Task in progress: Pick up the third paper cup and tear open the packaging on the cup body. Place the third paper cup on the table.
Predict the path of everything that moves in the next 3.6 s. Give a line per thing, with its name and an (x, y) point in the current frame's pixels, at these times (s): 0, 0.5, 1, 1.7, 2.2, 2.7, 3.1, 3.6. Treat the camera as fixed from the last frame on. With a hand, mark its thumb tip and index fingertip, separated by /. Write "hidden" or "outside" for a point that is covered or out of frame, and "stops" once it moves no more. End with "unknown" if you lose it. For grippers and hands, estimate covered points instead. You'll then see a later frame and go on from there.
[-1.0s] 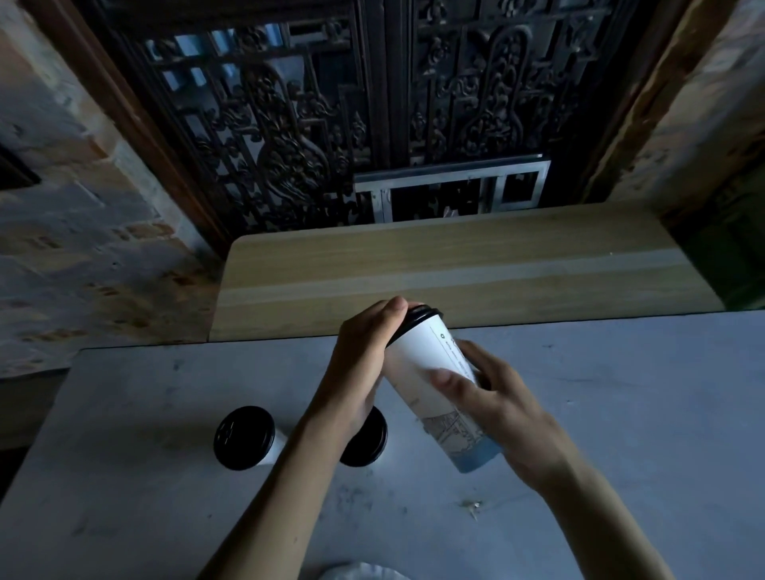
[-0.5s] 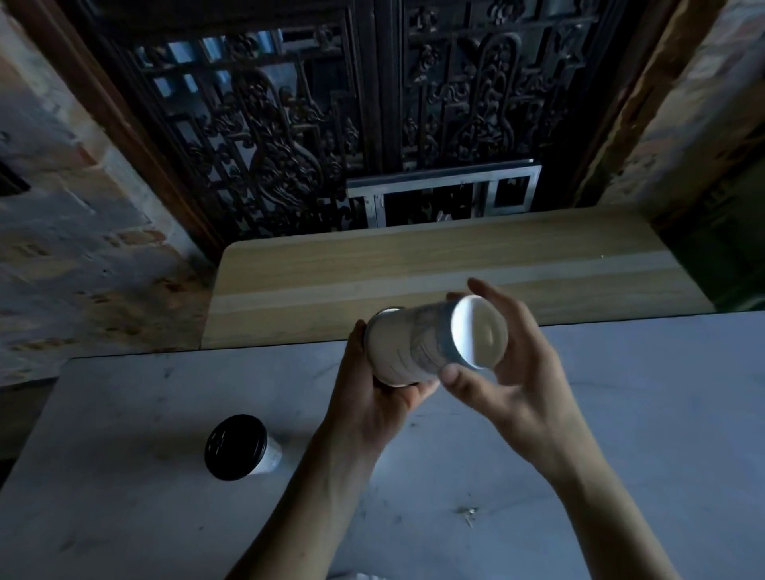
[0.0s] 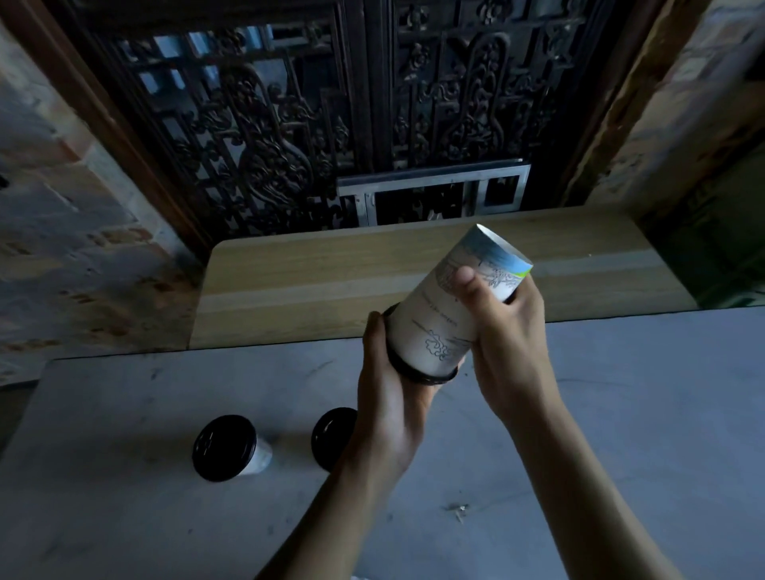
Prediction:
white printed paper cup with black lid: (454, 305) (463, 308) (460, 314) (472, 315) (468, 320) (465, 357) (467, 393) (451, 446)
left hand: (387, 314)/(433, 308) (396, 315)/(451, 324) (396, 316)/(454, 339) (418, 313)/(439, 328) (415, 326)/(437, 329) (431, 338)/(443, 332) (438, 382)/(442, 369) (424, 439)/(434, 437)
right hand: (451, 275)/(457, 269) (470, 269)/(461, 267) (475, 258)/(456, 268) (484, 265)/(472, 274) (482, 294)/(520, 267) (484, 364)/(480, 317) (497, 383)/(471, 372) (476, 434)/(457, 428)

